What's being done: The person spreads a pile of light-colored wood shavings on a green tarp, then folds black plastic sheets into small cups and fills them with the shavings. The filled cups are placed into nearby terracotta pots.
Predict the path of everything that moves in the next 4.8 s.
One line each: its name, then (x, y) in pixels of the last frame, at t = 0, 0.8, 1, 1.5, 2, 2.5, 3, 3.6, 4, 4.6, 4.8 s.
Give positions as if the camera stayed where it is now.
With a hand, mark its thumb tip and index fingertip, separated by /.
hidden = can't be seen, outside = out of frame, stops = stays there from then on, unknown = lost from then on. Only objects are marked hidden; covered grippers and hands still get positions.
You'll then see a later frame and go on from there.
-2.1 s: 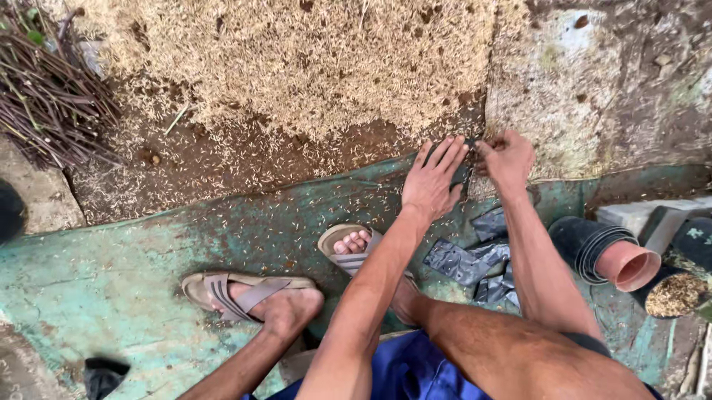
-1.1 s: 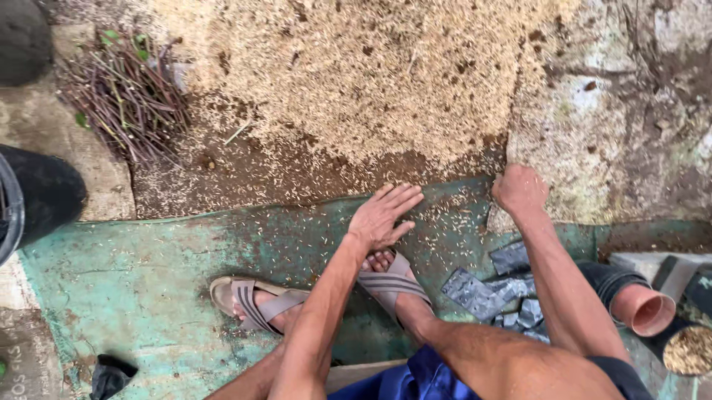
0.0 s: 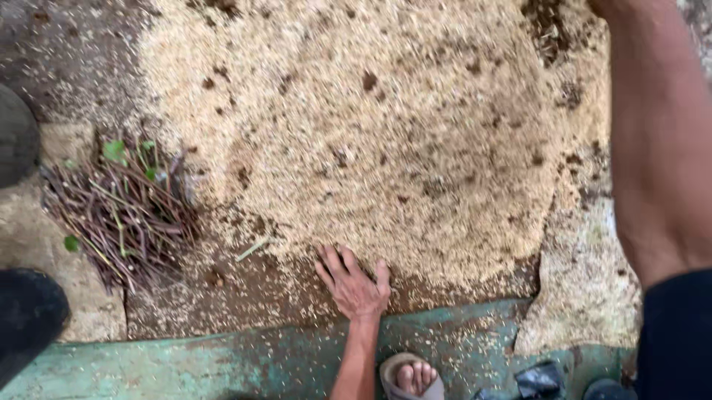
pile of light-colored shavings: (384, 128) (334, 99) (322, 117) (394, 181) (390, 191) (402, 193) (411, 185) (408, 193) (401, 191) stops
left hand: (381, 260)/(342, 246) (389, 265)/(352, 252) (389, 262)/(351, 247) (375, 260)/(335, 237) (367, 250)/(334, 234) (372, 252)/(334, 234) (407, 217)/(355, 212) (378, 225)/(359, 224) (339, 236)/(282, 225) (331, 181)/(327, 160) (336, 188)/(340, 182)
right hand: (495, 57)/(497, 6) (424, 20)/(423, 1) (475, 15)/outside (384, 197)/(392, 183) (463, 134)/(450, 153) (514, 185)/(549, 153) (465, 200)/(469, 199) (456, 126)/(461, 91) (469, 228)/(490, 210) (455, 144)/(441, 151) (491, 132)/(481, 132)

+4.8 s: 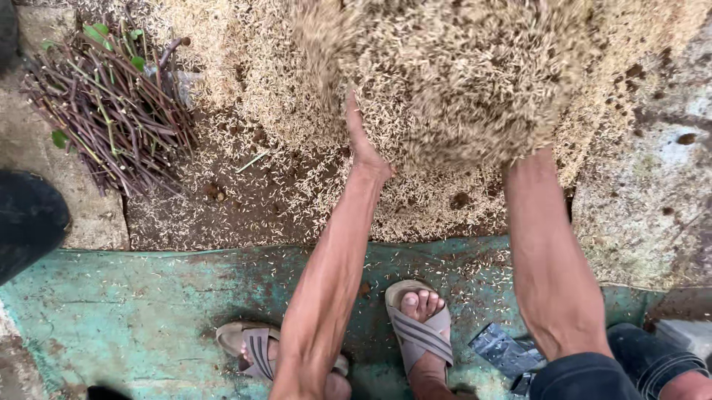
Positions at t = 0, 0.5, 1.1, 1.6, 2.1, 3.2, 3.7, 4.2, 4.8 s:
pile of light-colored shavings: (423, 89) (419, 86) (416, 95) (434, 101) (436, 102) (435, 68) (442, 81) (447, 88) (438, 87)
left hand: (348, 104)/(353, 105) (353, 133)/(313, 121) (373, 87)/(339, 104) (440, 24)/(434, 21) (441, 52)/(421, 31) (447, 85)/(365, 71) outside/(421, 7) outside (397, 94)/(369, 61)
right hand: (536, 29)/(522, 39) (585, 82)/(592, 67) (487, 51)/(479, 56) outside unknown

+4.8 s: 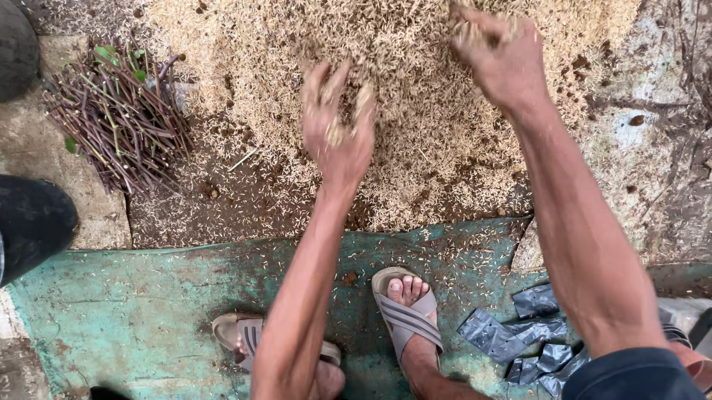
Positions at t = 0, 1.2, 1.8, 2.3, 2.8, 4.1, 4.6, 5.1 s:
pile of light-colored shavings: (400, 83) (397, 89) (370, 32) stops
bunch of flat black plastic bags: (525, 338) (525, 338) (525, 338) (525, 338) (525, 338) (513, 380) (595, 299) (583, 186)
left hand: (368, 94)/(341, 66) outside/(379, 14) (358, 21)/(339, 19) (357, 177)/(331, 178) (322, 233)/(305, 233) (318, 245)/(308, 235) (312, 240)/(303, 230) (300, 253)/(289, 231)

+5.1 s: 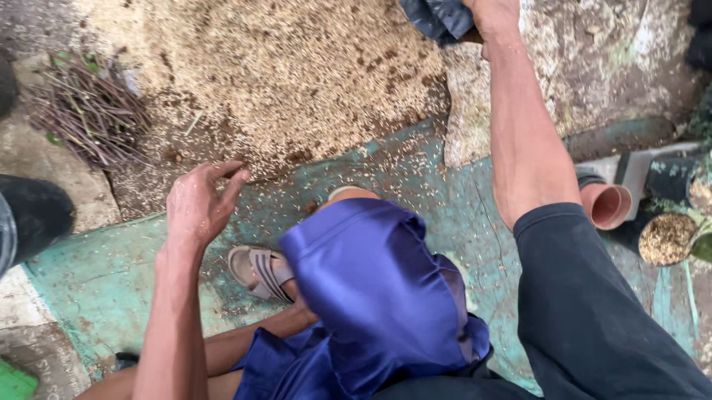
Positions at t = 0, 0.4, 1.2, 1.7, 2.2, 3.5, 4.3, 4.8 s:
bunch of flat black plastic bags: (474, 71) outside (444, 2) stops
small black plastic bag cup: hidden hidden (260, 38) (234, 48) (228, 54) (249, 49) (235, 40) (262, 32)
left hand: (246, 175)/(236, 164) (230, 124)/(220, 106) (235, 26)/(235, 0) (189, 76)/(189, 55) (174, 73)/(151, 52) (213, 77)/(215, 64) (231, 62)/(206, 30) (242, 68)/(220, 29)

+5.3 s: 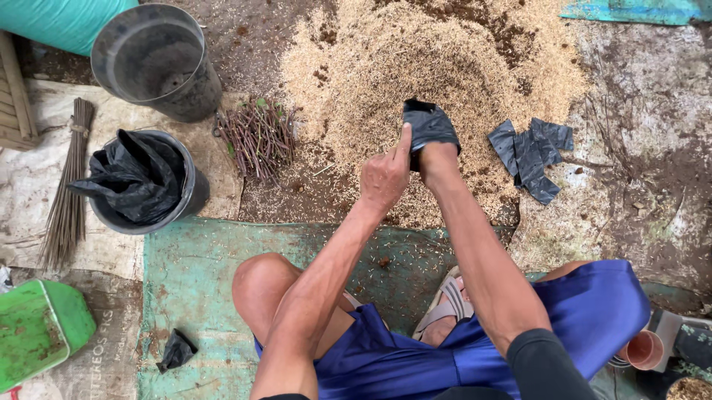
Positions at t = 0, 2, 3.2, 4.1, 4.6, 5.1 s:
pile of light-colored shavings: (423, 83) (435, 166) (422, 135) (425, 140) (417, 124) (415, 127)
small black plastic bag cup: (429, 129) (338, 142) (331, 143) (354, 173) (357, 174) (358, 182)
left hand: (403, 150)/(405, 122) (298, 127)/(297, 143) (306, 130)/(307, 134) (340, 161)/(341, 163) (344, 164)/(348, 165) (342, 171)/(345, 170)
right hand: (418, 131)/(416, 127) (377, 202)/(376, 204) (364, 188)/(343, 171) (446, 130)/(458, 117) (408, 127)/(389, 130) (364, 155)/(367, 139)

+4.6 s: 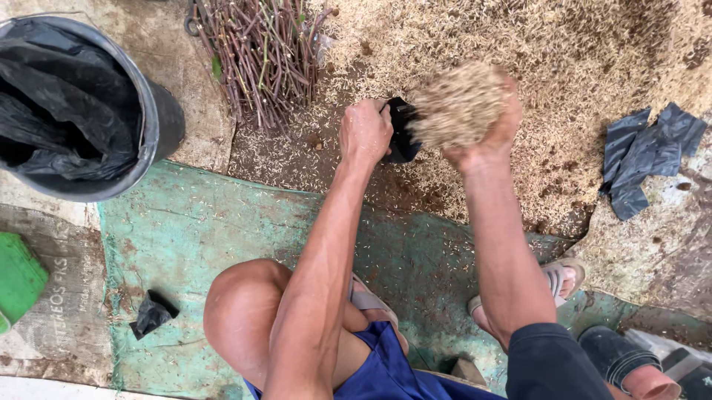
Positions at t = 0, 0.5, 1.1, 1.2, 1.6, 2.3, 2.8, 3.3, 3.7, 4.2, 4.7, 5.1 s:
pile of light-colored shavings: (523, 83) (516, 84) (511, 93) (510, 93) (529, 89) (516, 82) stops
small black plastic bag cup: (400, 130) (397, 137) (393, 139) (393, 139) (392, 138) (393, 139) (379, 136) (387, 139) (383, 138) (380, 155) stops
left hand: (385, 109)/(387, 108) (377, 115)/(380, 112) (378, 130)/(375, 109) (377, 132)/(373, 109) (376, 133)/(373, 116) (375, 121)/(376, 123) (358, 131)/(360, 109) (358, 139)/(350, 101) (359, 142)/(346, 104) (358, 141)/(342, 110) (334, 140)/(334, 152) (336, 140)/(331, 153)
right hand: (505, 83)/(469, 76) (421, 108)/(431, 82) (435, 142)/(463, 123) (436, 133)/(461, 114) (527, 107)/(508, 119) (443, 111)/(440, 104) (394, 136)/(392, 119) (421, 132)/(423, 133) (412, 135)/(415, 129) (400, 117)/(406, 121) (363, 67)/(364, 71) (329, 33)/(327, 17)

